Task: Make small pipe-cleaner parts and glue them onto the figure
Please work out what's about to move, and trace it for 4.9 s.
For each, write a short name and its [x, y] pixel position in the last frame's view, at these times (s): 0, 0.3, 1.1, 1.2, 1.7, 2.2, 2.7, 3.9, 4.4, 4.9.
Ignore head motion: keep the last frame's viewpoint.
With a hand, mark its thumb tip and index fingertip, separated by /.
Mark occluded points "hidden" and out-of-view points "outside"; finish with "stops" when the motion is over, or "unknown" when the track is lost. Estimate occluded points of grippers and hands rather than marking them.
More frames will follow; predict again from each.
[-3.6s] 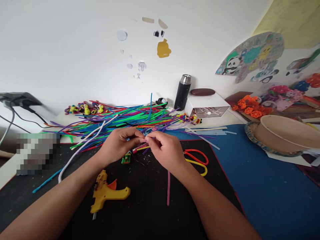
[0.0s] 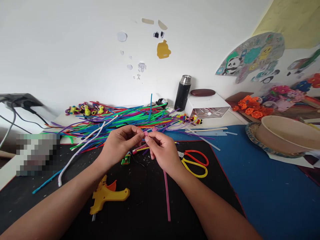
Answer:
left hand: [149, 134]/[142, 137] [149, 134]/[143, 137] [147, 135]/[142, 138] [147, 135]/[142, 139] [144, 138]/[142, 139] [145, 143]/[140, 145] [145, 144]/[139, 145] [143, 138]/[138, 143] [145, 140]/[142, 139] [145, 138]/[140, 140]
right hand: [145, 136]/[142, 140] [144, 137]/[142, 139] [144, 134]/[145, 138] [144, 135]/[145, 138] [142, 139]/[144, 143] [142, 143]/[142, 146] [141, 143]/[141, 146] [142, 139]/[143, 144] stops

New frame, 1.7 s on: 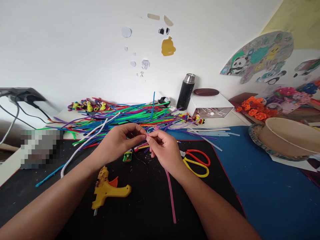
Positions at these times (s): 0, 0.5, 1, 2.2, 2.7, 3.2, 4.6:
left hand: [147, 136]/[144, 137] [147, 141]/[143, 143] [147, 142]/[142, 143] [146, 136]/[140, 141] [148, 138]/[144, 137] [148, 136]/[142, 138] [148, 138]/[145, 135]

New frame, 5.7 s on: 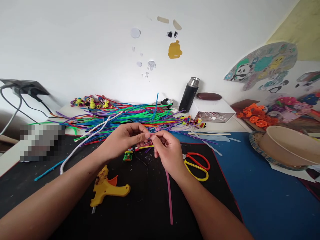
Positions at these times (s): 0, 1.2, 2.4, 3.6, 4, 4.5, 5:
left hand: [153, 136]/[147, 138] [153, 133]/[147, 137] [154, 133]/[147, 136] [148, 128]/[144, 135] [153, 136]/[146, 140] [153, 130]/[148, 137] [148, 124]/[145, 135]

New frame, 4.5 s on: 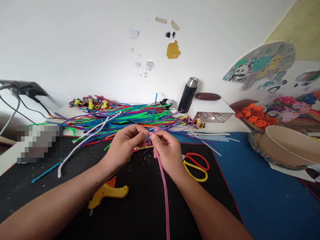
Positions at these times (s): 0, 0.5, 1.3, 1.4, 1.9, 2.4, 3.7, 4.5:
pink pipe cleaner: [165, 182] [166, 181] [158, 183] [156, 181] [158, 182] [157, 182] [150, 178] [145, 175]
left hand: [151, 130]/[146, 138] [146, 124]/[143, 136] [149, 131]/[140, 140] [149, 129]/[142, 139] [149, 137]/[147, 133] [147, 135]/[146, 135] [146, 134]/[143, 137] [149, 132]/[149, 129]
right hand: [150, 134]/[151, 140] [151, 133]/[152, 140] [148, 136]/[147, 143] [149, 135]/[148, 141] [150, 134]/[150, 141] [149, 134]/[149, 141] [145, 138]/[145, 144] [145, 137]/[148, 142]

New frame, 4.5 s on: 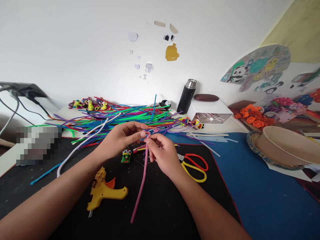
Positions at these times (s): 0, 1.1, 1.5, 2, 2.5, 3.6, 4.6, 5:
pink pipe cleaner: [145, 176] [105, 168] [118, 174] [127, 115] [127, 116] [129, 123] [137, 131] [136, 132]
red lighter: [140, 149] [140, 149] [140, 149] [140, 149] [140, 149] [137, 151] [147, 150] [144, 145]
left hand: [148, 134]/[148, 130] [151, 138]/[145, 144] [147, 145]/[143, 148] [129, 119]/[125, 125] [129, 120]/[124, 126] [126, 127]/[128, 130] [138, 130]/[135, 136] [135, 130]/[131, 135]
right hand: [144, 138]/[147, 144] [146, 137]/[148, 140] [145, 136]/[149, 142] [145, 139]/[146, 144] [143, 142]/[141, 142] [138, 153]/[140, 150] [140, 140]/[145, 143] [140, 138]/[143, 142]

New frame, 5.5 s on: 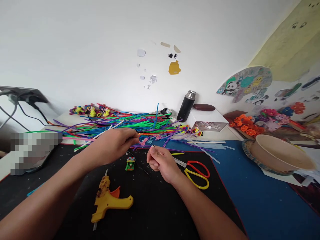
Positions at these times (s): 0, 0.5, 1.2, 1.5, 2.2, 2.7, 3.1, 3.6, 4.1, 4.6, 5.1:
pink pipe cleaner: [141, 143] [142, 146] [94, 140] [95, 140] [96, 140] [97, 140] [97, 141] [97, 140] [97, 141] stops
left hand: [138, 138]/[133, 145] [139, 141]/[134, 148] [138, 146]/[134, 153] [139, 147]/[135, 154] [139, 144]/[134, 151] [139, 145]/[136, 152] [140, 145]/[135, 151] [140, 145]/[135, 152] [140, 143]/[136, 150] [142, 142]/[136, 149] [143, 145]/[139, 151]
right hand: [150, 147]/[150, 161] [146, 148]/[156, 161] [147, 150]/[156, 161] [147, 151]/[154, 161] [146, 152]/[154, 163] [144, 153]/[153, 163] [144, 153]/[153, 162] [145, 152]/[155, 162] [142, 154]/[154, 164] stops

